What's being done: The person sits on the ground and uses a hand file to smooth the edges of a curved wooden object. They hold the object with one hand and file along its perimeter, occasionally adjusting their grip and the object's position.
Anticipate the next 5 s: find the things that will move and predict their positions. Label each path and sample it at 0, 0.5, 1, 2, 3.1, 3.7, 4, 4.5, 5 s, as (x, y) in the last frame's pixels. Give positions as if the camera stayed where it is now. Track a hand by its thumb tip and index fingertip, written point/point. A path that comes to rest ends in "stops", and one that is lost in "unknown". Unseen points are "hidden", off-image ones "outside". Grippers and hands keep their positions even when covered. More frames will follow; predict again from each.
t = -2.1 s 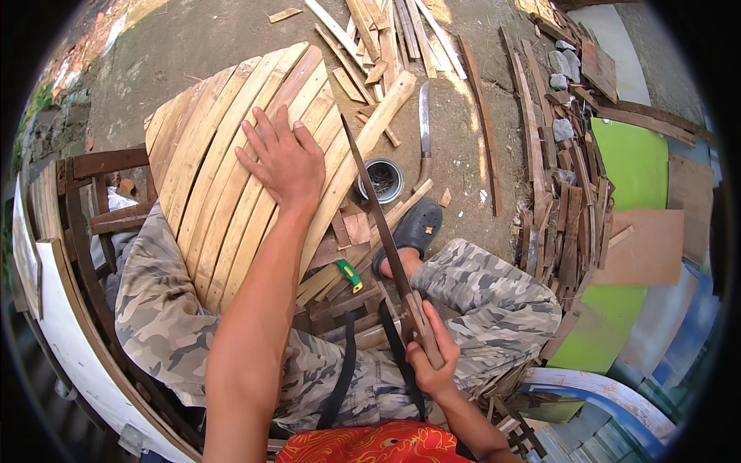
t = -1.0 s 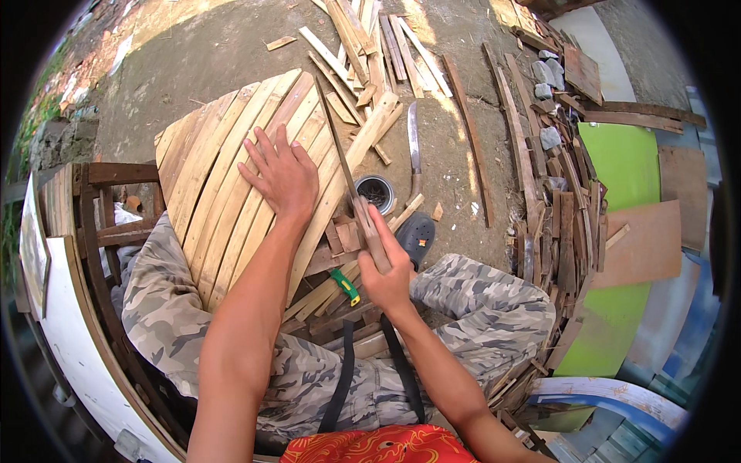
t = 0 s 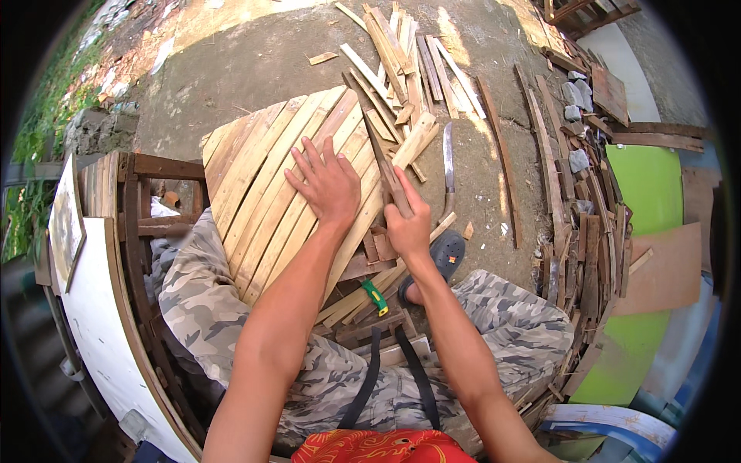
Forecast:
hand saw with wooden handle: (383, 164) (403, 261) (413, 284) (380, 185) (375, 137) (384, 169) (411, 277) (399, 264) (387, 185)
right hand: (394, 217)/(399, 180) (413, 313)/(421, 268) (425, 352)/(435, 312) (381, 234)/(395, 193) (387, 200)/(394, 161) (394, 231)/(403, 189) (418, 350)/(432, 308) (411, 327)/(421, 285) (391, 248)/(403, 208)

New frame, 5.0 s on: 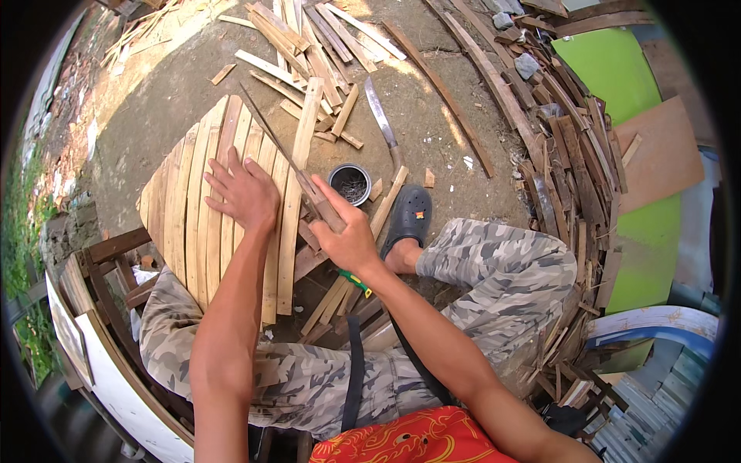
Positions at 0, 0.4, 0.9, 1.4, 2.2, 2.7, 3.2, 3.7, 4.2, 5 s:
hand saw with wooden handle: (299, 174) (313, 187) (373, 262) (375, 259) (340, 228) (375, 267) (329, 214) (288, 153) (291, 149) (314, 172)
left hand: (249, 159)/(229, 149) (256, 162)/(235, 150) (260, 163)/(239, 151) (262, 162)/(242, 149) (265, 162)/(244, 149) (265, 161)/(243, 149) (260, 161)/(238, 149) unknown
right hand: (329, 234)/(325, 190) (352, 244)/(341, 196) (406, 325)/(401, 280) (414, 332)/(408, 291) (376, 285)/(363, 231) (410, 346)/(405, 299) (369, 287)/(362, 234) (311, 198)/(309, 157) (310, 195)/(304, 152) (348, 237)/(345, 192)

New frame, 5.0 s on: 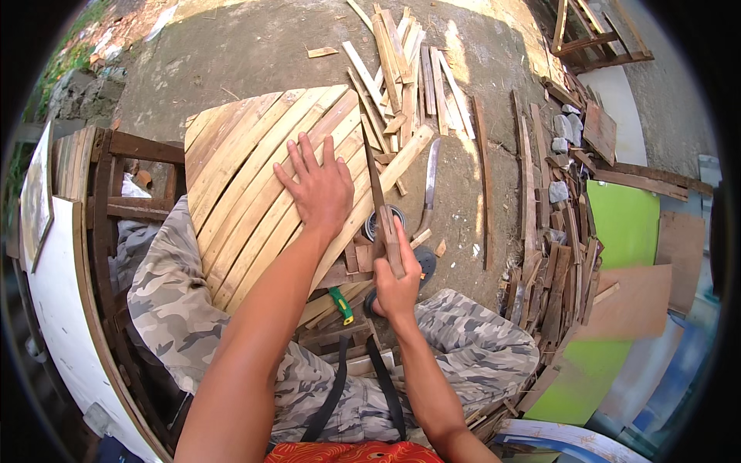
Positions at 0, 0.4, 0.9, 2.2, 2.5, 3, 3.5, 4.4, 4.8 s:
hand saw with wooden handle: (380, 203) (386, 195) (401, 292) (404, 307) (413, 295) (416, 330) (407, 296) (392, 199) (401, 287)
left hand: (338, 162)/(325, 137) (342, 163)/(330, 137) (339, 162)/(325, 137) (334, 157)/(321, 134) (347, 168)/(326, 135) (344, 179)/(324, 145) stops
right hand: (380, 272)/(395, 233) (388, 243)/(393, 203) (411, 360)/(419, 309) (397, 384)/(422, 326) (410, 366)/(435, 318) (412, 371)/(435, 325) (413, 354)/(430, 311) (397, 232)/(400, 195) (403, 339)/(421, 293)

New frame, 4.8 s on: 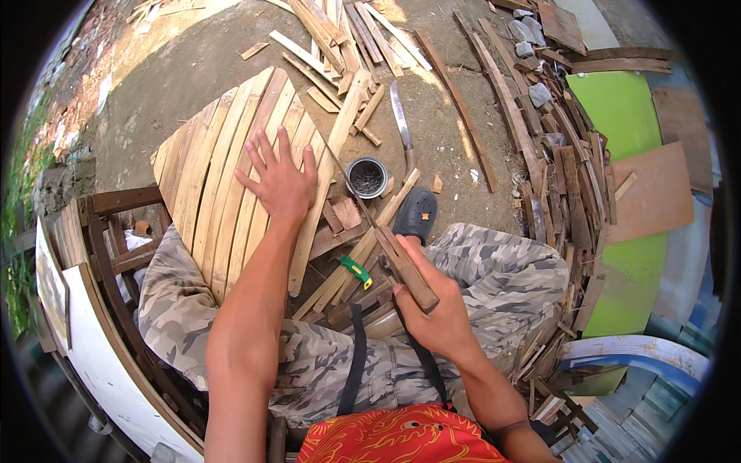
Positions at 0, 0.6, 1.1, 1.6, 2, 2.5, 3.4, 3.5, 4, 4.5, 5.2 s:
hand saw with wooden handle: (376, 228) (382, 229) (334, 156) (341, 161) (402, 268) (391, 246) (344, 161) (321, 129) (350, 170) (401, 261) (368, 203)
right hand: (398, 282)/(399, 228) (403, 280)/(403, 233) (356, 209)/(358, 168) (356, 206)/(359, 168) (421, 319)/(425, 277) (409, 297)/(410, 253) (355, 193)/(357, 161) (330, 160)/(333, 134) (372, 216)/(368, 179) (421, 317)/(424, 273) (390, 251)/(390, 208)

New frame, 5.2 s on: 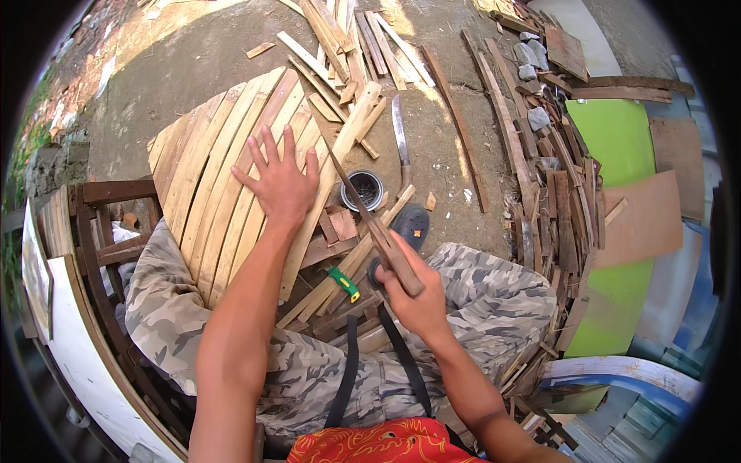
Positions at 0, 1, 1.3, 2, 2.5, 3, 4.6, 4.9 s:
hand saw with wooden handle: (368, 218) (377, 274) (344, 165) (338, 144) (363, 200) (406, 290) (371, 228) (360, 214)
diagonally slatted wooden panel: (240, 185) (241, 182) (242, 182) (246, 183) (240, 177) (238, 180) hidden (252, 165)
right hand: (387, 267)/(389, 224) (394, 325)/(402, 286) (354, 209)/(355, 175) (341, 170)/(335, 142) (377, 243)/(379, 204) (420, 347)/(426, 298) (371, 274)/(387, 227) (359, 277)/(380, 232)

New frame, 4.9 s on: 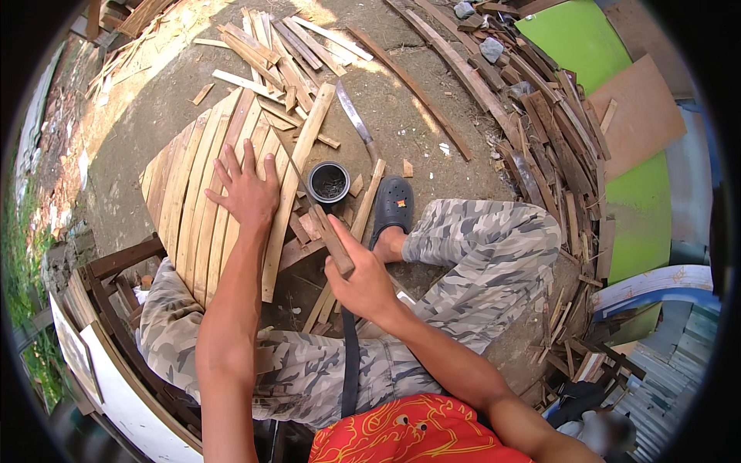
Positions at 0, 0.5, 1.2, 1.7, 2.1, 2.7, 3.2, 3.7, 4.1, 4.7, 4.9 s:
hand saw with wooden handle: (313, 205) (306, 167) (377, 219) (377, 214) (394, 205) (399, 209) (368, 210) (353, 171) (355, 177) (306, 129) (299, 130)
diagonally slatted wooden panel: (218, 197) (222, 198) (220, 197) (220, 198) (227, 198) (228, 199) (233, 198) (246, 191) (244, 188) (221, 221) (223, 226)
left hand: (269, 160)/(244, 144) (269, 155)/(246, 139) (304, 192)/(303, 160) (311, 177)/(301, 145) (322, 195)/(313, 183) (248, 147)/(229, 124) (183, 211)/(167, 228) (180, 203)/(184, 216) (182, 205)/(190, 216) (177, 259)/(198, 280) (182, 270)/(184, 284)
right hand: (332, 264)/(338, 215) (322, 204)/(325, 172) (394, 275)/(403, 238) (400, 276)/(408, 240) (414, 272)/(425, 236) (419, 272)/(429, 237) (376, 264)/(380, 227) (337, 247)/(344, 227) (339, 233)/(348, 217) (316, 175)/(318, 166) (310, 180)/(315, 172)

